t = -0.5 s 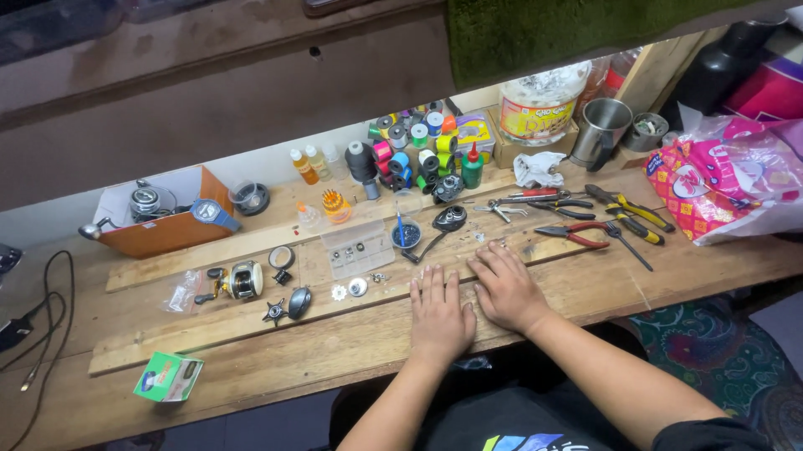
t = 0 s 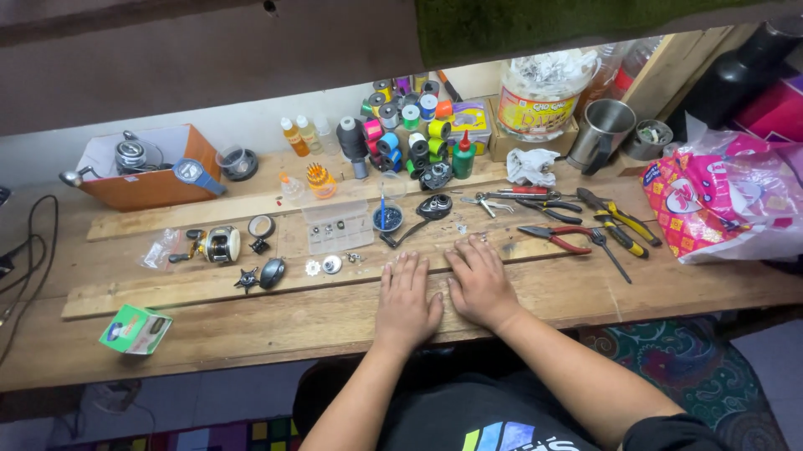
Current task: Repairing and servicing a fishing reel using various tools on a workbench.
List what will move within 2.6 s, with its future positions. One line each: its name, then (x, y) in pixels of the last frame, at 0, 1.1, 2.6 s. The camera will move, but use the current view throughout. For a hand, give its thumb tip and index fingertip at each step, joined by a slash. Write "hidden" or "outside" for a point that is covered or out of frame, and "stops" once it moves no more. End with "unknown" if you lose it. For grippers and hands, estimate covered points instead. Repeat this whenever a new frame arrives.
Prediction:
right hand: (449, 278)/(445, 250) (469, 286)/(461, 255) (474, 216)/(473, 214)

